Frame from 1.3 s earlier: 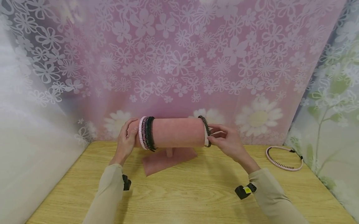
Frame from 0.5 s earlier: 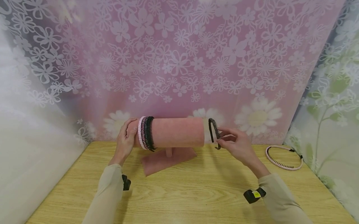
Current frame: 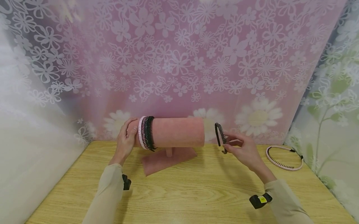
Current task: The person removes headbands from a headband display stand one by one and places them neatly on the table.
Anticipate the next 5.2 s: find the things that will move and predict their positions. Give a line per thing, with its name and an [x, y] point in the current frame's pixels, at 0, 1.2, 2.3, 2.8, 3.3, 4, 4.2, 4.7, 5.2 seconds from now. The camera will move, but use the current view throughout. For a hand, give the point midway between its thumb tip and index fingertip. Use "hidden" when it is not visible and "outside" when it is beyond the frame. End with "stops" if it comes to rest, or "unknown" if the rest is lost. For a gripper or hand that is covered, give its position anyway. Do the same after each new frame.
black toothed headband: [220, 137] [232, 143] [239, 144] [241, 146] [242, 148] [244, 151] [245, 152] [246, 153] [249, 154]
right hand: [227, 139] [237, 147] [242, 150] [242, 152] [240, 154] [241, 156] [241, 157] [242, 157] [235, 145]

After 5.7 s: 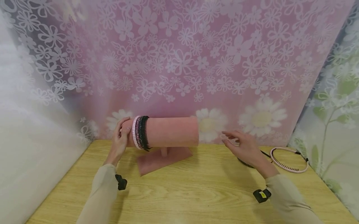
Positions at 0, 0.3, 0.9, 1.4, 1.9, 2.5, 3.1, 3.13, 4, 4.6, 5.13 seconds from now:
right hand: [225, 137] [218, 134] [202, 129] [190, 126] [181, 126] [174, 125] [164, 123] [163, 123] [152, 122] [147, 124] [148, 124]

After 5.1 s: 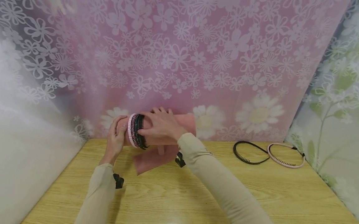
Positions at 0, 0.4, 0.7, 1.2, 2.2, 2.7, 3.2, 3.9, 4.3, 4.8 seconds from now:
black toothed headband: [141, 130] [143, 130] [145, 130] [146, 130] [150, 131] [153, 130] [156, 131] [162, 130] [164, 130] [169, 130]
right hand: [144, 122] [145, 121] [148, 119] [149, 122] [152, 123] [155, 123] [158, 123] [164, 123] [166, 123] [171, 122]

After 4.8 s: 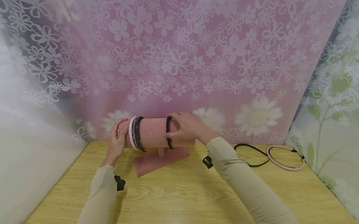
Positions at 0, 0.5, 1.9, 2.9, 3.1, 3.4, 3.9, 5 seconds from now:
black toothed headband: [169, 133] [174, 132] [186, 132] [193, 130] [193, 130] [194, 130] [193, 129] [206, 132]
right hand: [171, 125] [176, 125] [187, 125] [194, 125] [195, 127] [197, 132] [198, 136] [210, 143]

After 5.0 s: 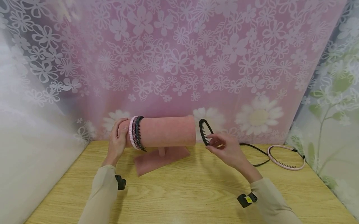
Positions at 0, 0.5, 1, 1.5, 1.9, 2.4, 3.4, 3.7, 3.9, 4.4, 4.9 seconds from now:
black toothed headband: [206, 132] [213, 140] [212, 148] [214, 151] [215, 152] [217, 154] stops
right hand: [210, 142] [214, 150] [215, 156] [215, 159] [214, 160] [213, 162] [215, 147] [211, 138] [208, 132] [193, 122] [177, 123]

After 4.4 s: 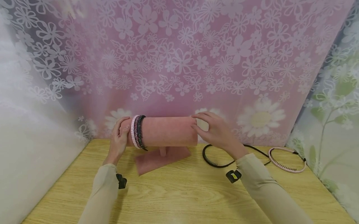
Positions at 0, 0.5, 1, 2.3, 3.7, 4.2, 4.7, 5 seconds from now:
right hand: [196, 122] [180, 123] [167, 121] [148, 118] [148, 125] stops

